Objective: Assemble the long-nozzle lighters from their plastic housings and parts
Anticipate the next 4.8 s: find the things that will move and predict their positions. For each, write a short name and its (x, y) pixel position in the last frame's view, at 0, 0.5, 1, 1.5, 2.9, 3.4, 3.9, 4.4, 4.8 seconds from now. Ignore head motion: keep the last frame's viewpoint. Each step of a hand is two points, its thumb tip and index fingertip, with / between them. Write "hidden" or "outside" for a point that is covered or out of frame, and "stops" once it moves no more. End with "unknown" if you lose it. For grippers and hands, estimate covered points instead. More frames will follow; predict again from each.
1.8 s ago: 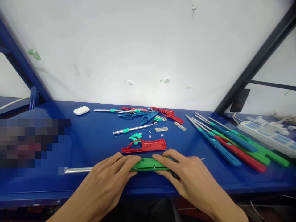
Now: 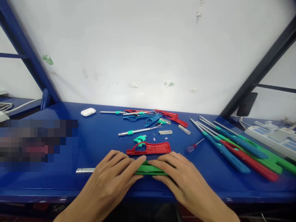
left hand: (141, 172)/(146, 158) (129, 168)/(137, 169) (126, 170)/(136, 171) (128, 173)/(134, 177) (127, 175)/(140, 168) (129, 171)/(136, 172) (130, 171)/(133, 176) (130, 172)/(137, 166) (130, 171)/(139, 165)
right hand: (156, 177)/(148, 164) (161, 172)/(153, 165) (161, 172)/(153, 167) (161, 171)/(153, 166) (161, 173)/(153, 167) (163, 172)/(155, 163) (163, 174)/(155, 166) (162, 177)/(154, 167) (161, 178)/(155, 169)

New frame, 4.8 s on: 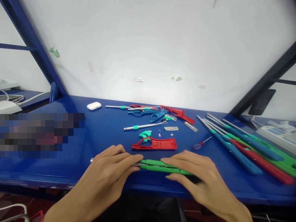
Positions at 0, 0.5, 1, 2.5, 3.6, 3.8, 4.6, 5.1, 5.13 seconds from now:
green lighter body with long metal nozzle: (147, 166) (146, 169) (149, 170) (152, 170) (149, 168) (148, 168) (151, 166) stops
green housing cover half: (158, 163) (156, 165) (158, 166) (157, 167) (163, 167) (167, 168) (193, 140) (184, 147) (183, 147)
left hand: (137, 165)/(145, 159) (134, 168)/(141, 163) (140, 174)/(150, 161) (141, 167)/(155, 163) (140, 165)/(153, 163) (139, 164)/(154, 166) (139, 165)/(153, 159) (128, 166)/(155, 163) (127, 166)/(155, 164)
right hand: (168, 173)/(161, 164) (168, 176)/(160, 166) (168, 174)/(160, 166) (167, 177)/(159, 165) (162, 165)/(157, 162) (163, 177)/(159, 162) (199, 147)/(187, 153) (175, 154)/(179, 157) (175, 155)/(178, 157)

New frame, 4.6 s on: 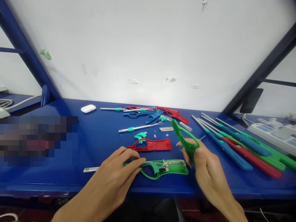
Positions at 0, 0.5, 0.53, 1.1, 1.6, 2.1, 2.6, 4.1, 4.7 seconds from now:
green lighter body with long metal nozzle: (146, 168) (148, 168) (148, 168) (148, 169) (151, 169) (151, 169) (155, 169) (155, 169) (151, 167)
green housing cover half: (186, 141) (178, 147) (177, 147) (173, 147) (173, 150) (172, 151) (172, 152) (178, 156) (176, 156)
left hand: (134, 168)/(148, 161) (122, 169)/(150, 165) (122, 169)/(150, 166) (127, 168)/(149, 163) (138, 169)/(153, 166) (141, 172)/(152, 167) (142, 175)/(156, 165) (140, 176)/(156, 162) (151, 182)/(164, 165)
right hand: (191, 147)/(180, 153) (169, 155)/(173, 158) (169, 156)/(173, 158) (168, 156)/(171, 161) (168, 155)/(171, 161) (169, 157)/(171, 161) (169, 157)/(168, 159) (181, 158)/(174, 156) (183, 159)/(175, 157)

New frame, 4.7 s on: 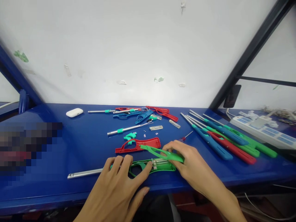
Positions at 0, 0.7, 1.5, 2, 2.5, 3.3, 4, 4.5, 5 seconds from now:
green lighter body with long metal nozzle: (139, 168) (138, 167) (137, 167) (132, 168) (132, 170) (132, 170) (132, 170) (129, 170) (131, 174)
green housing cover half: (164, 154) (164, 154) (167, 153) (162, 154) (151, 166) (148, 167) (147, 167) (149, 169) (152, 173)
left hand: (139, 182)/(152, 164) (137, 183)/(150, 166) (132, 177)/(146, 160) (111, 159)/(120, 146) (123, 171)/(130, 160) (121, 165)/(130, 167) (121, 170)/(133, 160) (115, 170)/(120, 168) (116, 172)/(128, 169)
right hand: (171, 157)/(163, 154) (169, 156)/(162, 155) (172, 155)/(165, 151) (166, 159)/(159, 152) (152, 173)/(145, 159) (151, 170)/(144, 162) (153, 172)/(150, 166) (152, 175)/(150, 169) (154, 181)/(153, 166)

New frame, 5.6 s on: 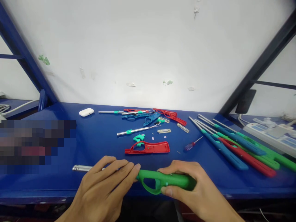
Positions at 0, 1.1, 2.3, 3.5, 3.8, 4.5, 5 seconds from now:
green lighter body with long metal nozzle: (142, 176) (140, 172) (144, 174) (144, 175) (145, 180) (146, 182) (147, 173)
green housing cover half: (164, 179) (154, 170) (154, 170) (156, 171) (158, 177) (157, 180) (155, 170)
left hand: (117, 174)/(141, 171) (137, 177)/(140, 164) (145, 178)/(146, 160) (141, 174)/(149, 171) (145, 179)/(152, 175) (141, 180)/(152, 177) (141, 175)/(153, 175)
right hand: (163, 188)/(163, 171) (165, 178)/(155, 170) (163, 175)/(156, 166) (163, 178)/(158, 170) (159, 184)/(159, 178) (161, 189)/(157, 180) (160, 175)/(155, 165)

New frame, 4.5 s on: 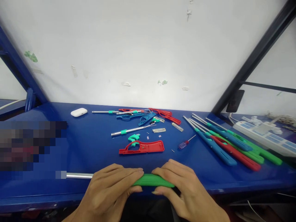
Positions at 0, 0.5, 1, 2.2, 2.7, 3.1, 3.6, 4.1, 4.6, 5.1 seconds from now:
green lighter body with long metal nozzle: (140, 181) (141, 172) (138, 170) (135, 175) stops
green housing cover half: (150, 179) (148, 169) (147, 168) (148, 171) stops
small screwdriver with red and purple handle: (186, 142) (186, 142) (186, 142) (186, 142) (186, 142) (185, 144) (198, 147) (185, 154) (176, 154) (169, 150)
tiny metal screw: (173, 150) (173, 150) (173, 150) (164, 163) (163, 165) stops
left hand: (134, 179)/(145, 176) (134, 175)/(147, 174) (136, 164)/(142, 161) (140, 177)/(144, 166) (140, 177)/(144, 168) (140, 175)/(143, 167) stops
right hand: (154, 187)/(150, 179) (154, 174)/(149, 164) (175, 148)/(174, 152) (164, 160)/(169, 173) (160, 161)/(169, 174) (181, 148)/(175, 141) (198, 143)/(195, 146) (201, 142)/(196, 145) (182, 143)/(178, 145) (173, 138)/(165, 136)

